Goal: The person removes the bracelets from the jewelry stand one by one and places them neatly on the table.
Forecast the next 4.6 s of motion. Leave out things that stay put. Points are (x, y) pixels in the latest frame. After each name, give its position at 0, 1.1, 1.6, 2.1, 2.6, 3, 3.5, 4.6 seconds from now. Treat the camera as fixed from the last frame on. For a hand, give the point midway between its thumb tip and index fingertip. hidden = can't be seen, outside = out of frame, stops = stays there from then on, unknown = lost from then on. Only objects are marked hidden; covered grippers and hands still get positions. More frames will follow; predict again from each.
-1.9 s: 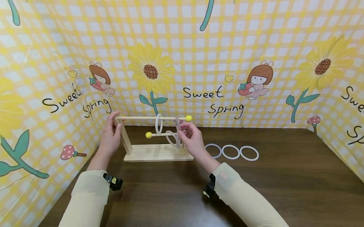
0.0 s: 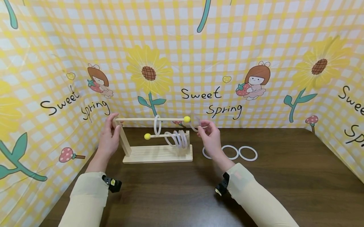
mauve bracelet: (196, 124) (220, 131) (235, 133) (248, 138) (261, 142) (266, 148) (269, 151) (267, 155)
right hand: (193, 125) (220, 129) (235, 128) (246, 132) (258, 135) (261, 140) (263, 143) (261, 149)

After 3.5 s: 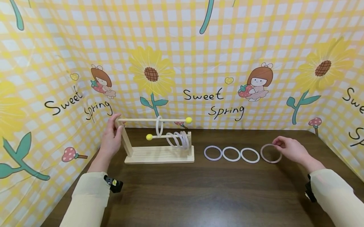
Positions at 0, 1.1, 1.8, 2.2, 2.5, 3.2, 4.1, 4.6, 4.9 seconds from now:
white bracelet: (160, 126) (160, 126) (160, 126) (160, 126) (160, 126) (160, 126) (160, 126) (167, 127) (173, 127)
right hand: (265, 145) (263, 151) (245, 144) (218, 147) (200, 147) (167, 134) (154, 133) (160, 132) (166, 132)

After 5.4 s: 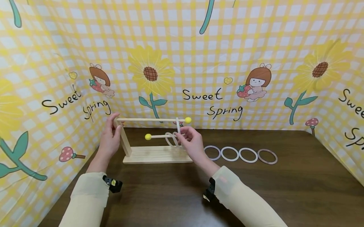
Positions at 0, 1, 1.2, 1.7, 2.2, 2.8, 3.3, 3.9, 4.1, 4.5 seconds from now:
white bracelet: (179, 127) (188, 126) (192, 124) (201, 126) (207, 137) (214, 160) (214, 170) stops
right hand: (172, 132) (182, 129) (186, 128) (198, 128) (207, 137) (212, 154) (211, 162) (211, 163) stops

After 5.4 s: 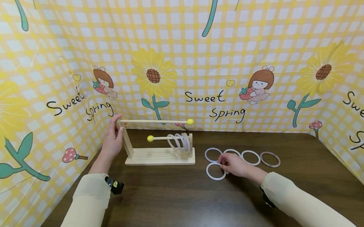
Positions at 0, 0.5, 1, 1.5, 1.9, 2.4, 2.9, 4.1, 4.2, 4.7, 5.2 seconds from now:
pale pink bracelet: (173, 141) (173, 141) (173, 141) (173, 141) (173, 141) (173, 141) (170, 142) (168, 143) (167, 143) (161, 142) (152, 143)
right hand: (214, 164) (206, 158) (190, 157) (181, 151) (176, 151) (174, 149) (168, 147) (160, 148) (160, 147) (157, 146) (150, 147)

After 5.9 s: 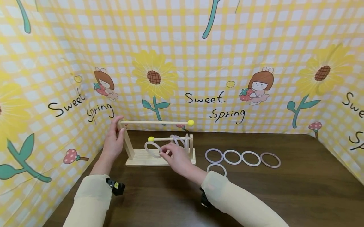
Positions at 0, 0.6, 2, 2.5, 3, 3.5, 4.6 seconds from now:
pale pink bracelet: (153, 149) (172, 154) (232, 162) (239, 171) (240, 173) (237, 173) (237, 173)
right hand: (154, 152) (174, 151) (229, 154) (234, 162) (234, 163) (233, 165) (210, 159)

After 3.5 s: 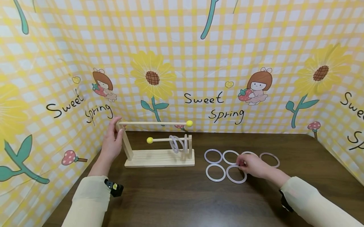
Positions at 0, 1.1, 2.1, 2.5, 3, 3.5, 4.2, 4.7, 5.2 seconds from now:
pale lavender bracelet: (174, 144) (174, 144) (174, 144) (174, 144) (171, 145) (169, 145) (165, 145) (158, 145) (155, 145)
right hand: (232, 165) (209, 160) (174, 156) (171, 153) (166, 151) (162, 150) (157, 150) (156, 149) (151, 148)

